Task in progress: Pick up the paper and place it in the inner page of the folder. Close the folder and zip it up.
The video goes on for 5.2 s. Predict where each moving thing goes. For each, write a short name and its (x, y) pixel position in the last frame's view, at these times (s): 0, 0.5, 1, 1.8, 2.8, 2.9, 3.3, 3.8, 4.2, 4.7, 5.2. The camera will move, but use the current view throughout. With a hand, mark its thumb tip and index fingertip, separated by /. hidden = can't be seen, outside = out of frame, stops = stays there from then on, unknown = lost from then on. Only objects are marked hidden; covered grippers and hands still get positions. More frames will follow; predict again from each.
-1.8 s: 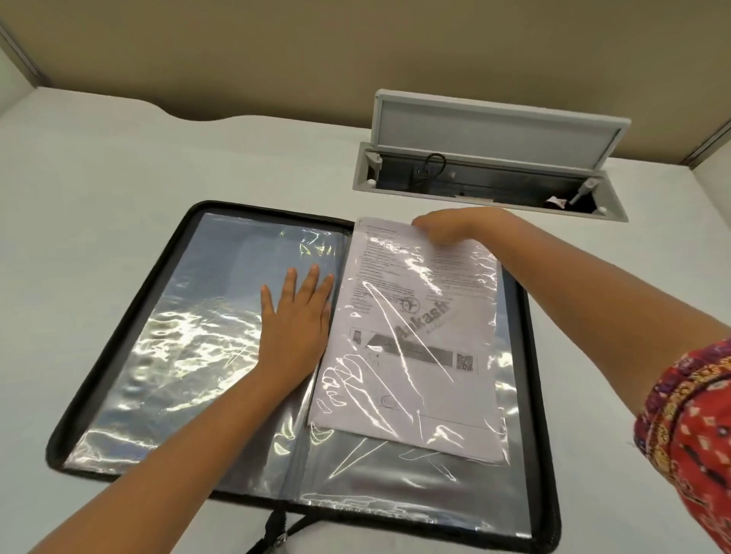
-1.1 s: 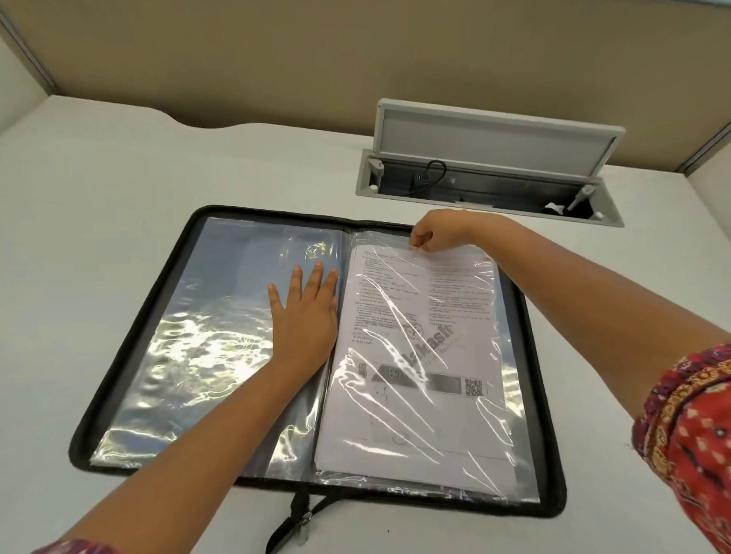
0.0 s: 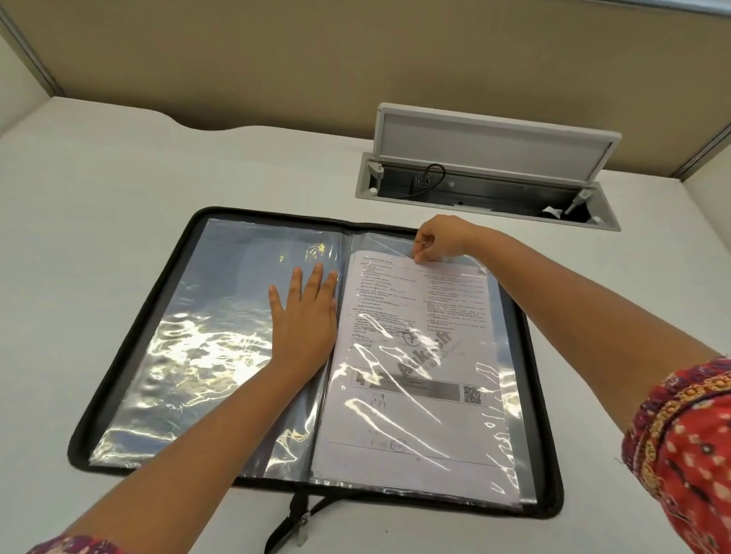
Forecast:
maroon and black zip folder: (329, 348) (329, 348) (329, 348) (329, 348) (329, 355) (330, 355) (328, 355) (333, 356) (335, 362) (359, 385) (457, 352)
left hand: (332, 298)/(330, 269) (333, 296)/(331, 268) (332, 301)/(332, 266) (236, 372)/(239, 343) (151, 340)/(109, 338) (146, 332)/(107, 340) (125, 321)/(110, 336) (123, 250)/(121, 263) (151, 177)/(174, 212) (286, 263)/(300, 264) (362, 345)/(378, 334)
right hand: (413, 260)/(415, 255) (469, 238)/(466, 227) (464, 373)/(484, 341) (494, 396)/(510, 369) (494, 397)/(510, 371) (494, 396)/(511, 371) (495, 395)/(511, 372) (499, 391)/(517, 370) (501, 393)/(515, 372) (514, 336)/(486, 326) (596, 317)/(528, 329)

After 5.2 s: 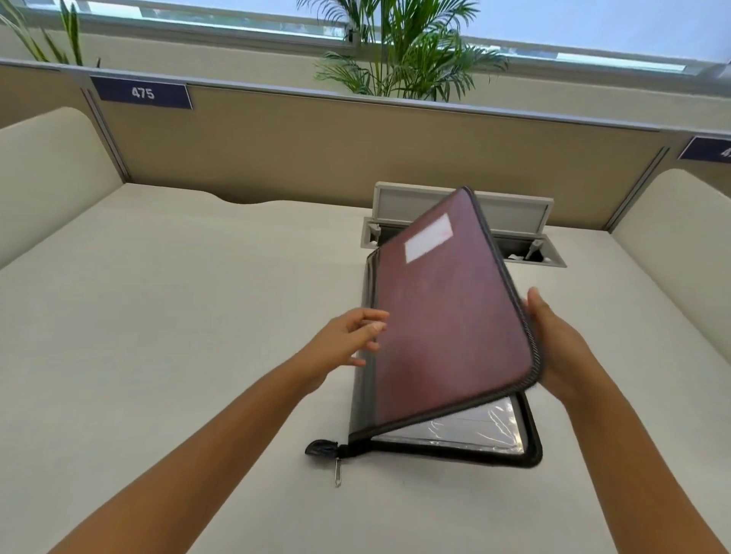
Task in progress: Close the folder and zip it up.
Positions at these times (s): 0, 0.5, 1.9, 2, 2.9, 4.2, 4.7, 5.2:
maroon and black zip folder: (445, 331) (436, 351) (425, 342) (426, 343) (425, 343) (406, 344) stops
left hand: (380, 322)/(390, 316) (356, 418)/(359, 389) (333, 442)/(325, 453) (335, 455)/(327, 455) (326, 443)/(315, 443) (277, 405)/(278, 407) (363, 431)/(361, 366) (366, 417)/(358, 380)
right hand: (529, 293)/(490, 309) (503, 371)/(503, 374) (316, 471)/(333, 459) (327, 458)/(339, 453) (354, 440)/(366, 453) (492, 462)/(493, 470) (480, 456)/(480, 459) (485, 459)/(485, 449)

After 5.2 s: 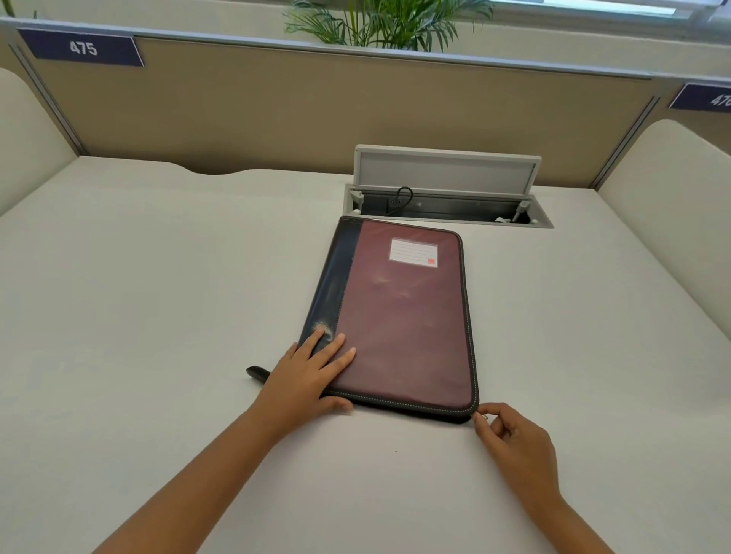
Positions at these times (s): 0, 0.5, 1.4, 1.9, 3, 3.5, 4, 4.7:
maroon and black zip folder: (394, 313) (382, 332) (373, 322) (373, 327) (380, 342) (380, 342) (380, 345) (380, 348)
left hand: (355, 391)/(347, 353) (349, 429)/(340, 385) (349, 422)/(341, 386) (342, 420)/(330, 377) (345, 455)/(328, 420) (367, 340)/(345, 299) (378, 346)/(361, 314) (375, 351)/(359, 330)
right hand: (476, 423)/(475, 414) (477, 410)/(477, 414) (454, 306)/(453, 309) (466, 357)/(470, 362) (450, 275)/(459, 282) (448, 279)/(449, 284) (447, 272)/(453, 277) (420, 236)/(422, 235)

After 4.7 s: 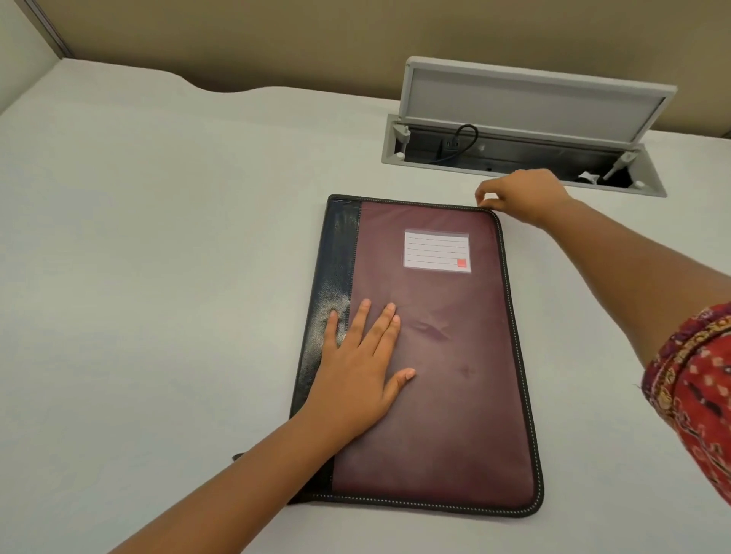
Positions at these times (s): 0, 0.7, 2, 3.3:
left hand: (411, 361)/(391, 323) (369, 312)/(316, 276) (379, 326)/(334, 302) (391, 383)/(355, 343)
right hand: (482, 199)/(484, 197) (496, 205)/(495, 202) (350, 182)/(351, 180) (457, 410)/(457, 374)

